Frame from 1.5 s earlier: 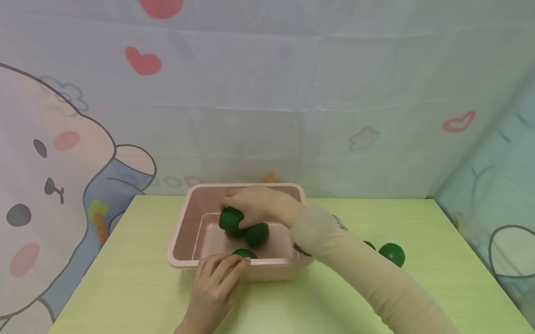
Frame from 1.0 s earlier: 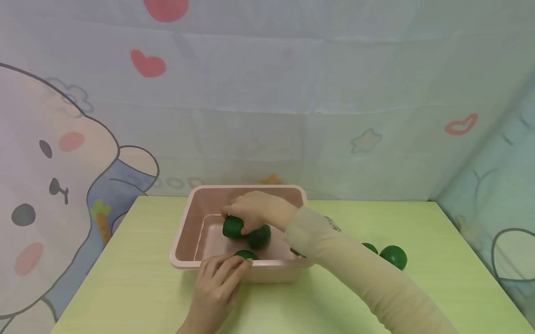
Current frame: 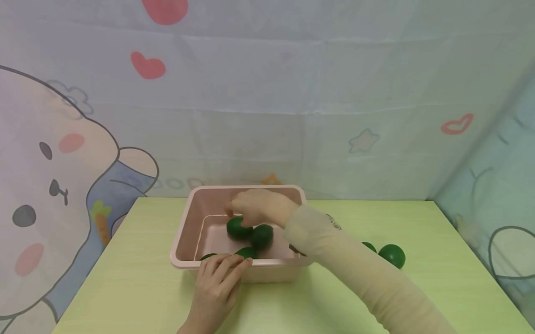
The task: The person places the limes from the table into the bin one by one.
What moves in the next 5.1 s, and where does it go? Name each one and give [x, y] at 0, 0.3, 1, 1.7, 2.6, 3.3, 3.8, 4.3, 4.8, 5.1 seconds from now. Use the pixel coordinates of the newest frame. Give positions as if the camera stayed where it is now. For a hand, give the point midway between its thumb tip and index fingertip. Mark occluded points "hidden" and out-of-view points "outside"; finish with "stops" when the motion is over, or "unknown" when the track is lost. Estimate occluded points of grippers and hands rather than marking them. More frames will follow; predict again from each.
right hand: [237, 218] [236, 219] [242, 211] [253, 213] [268, 218] [281, 219] [292, 223] [303, 227] [318, 231] [327, 237]

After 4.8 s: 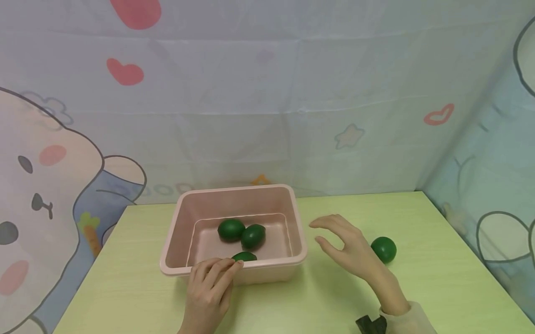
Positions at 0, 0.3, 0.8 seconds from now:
right hand: [309, 228] [318, 234] [335, 236]

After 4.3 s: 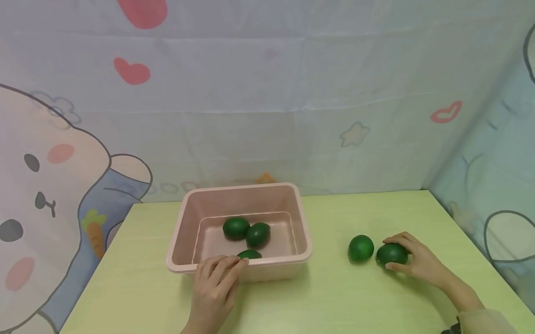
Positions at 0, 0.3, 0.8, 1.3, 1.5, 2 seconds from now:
green lime: [392, 256] [392, 256] [395, 256] [394, 251] [393, 248] [392, 243]

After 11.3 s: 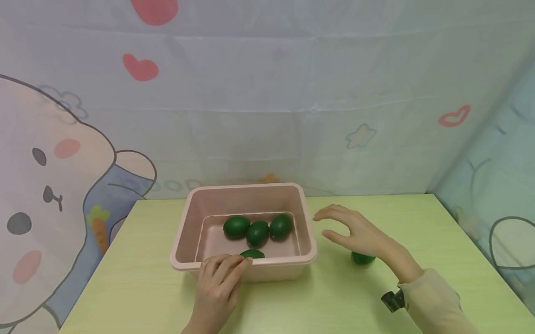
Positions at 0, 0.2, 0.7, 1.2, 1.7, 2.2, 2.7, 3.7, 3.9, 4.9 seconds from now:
green lime: [364, 255] [364, 255] [364, 255] [364, 255] [364, 255] [362, 249] [359, 248] [360, 248] [360, 247] [360, 239]
right hand: [313, 223] [317, 225] [327, 230] [336, 233] [343, 238] [344, 241] [343, 243] [343, 242] [344, 242] [345, 234]

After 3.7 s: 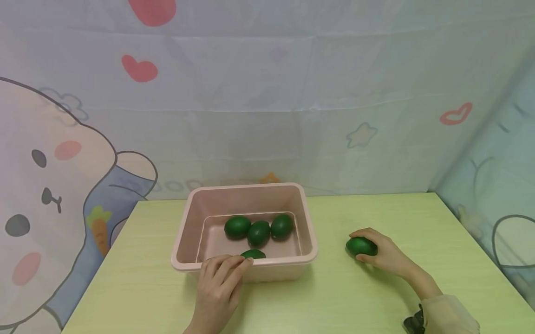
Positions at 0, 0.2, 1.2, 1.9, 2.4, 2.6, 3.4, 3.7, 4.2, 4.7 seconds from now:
green lime: [362, 248] [362, 247] [362, 239] [360, 234] [357, 229] [355, 226] [346, 218] [345, 217] [340, 216] [335, 214]
right hand: [345, 242] [346, 241] [346, 234] [345, 229] [342, 225] [339, 223] [332, 217] [330, 215] [326, 215] [321, 213]

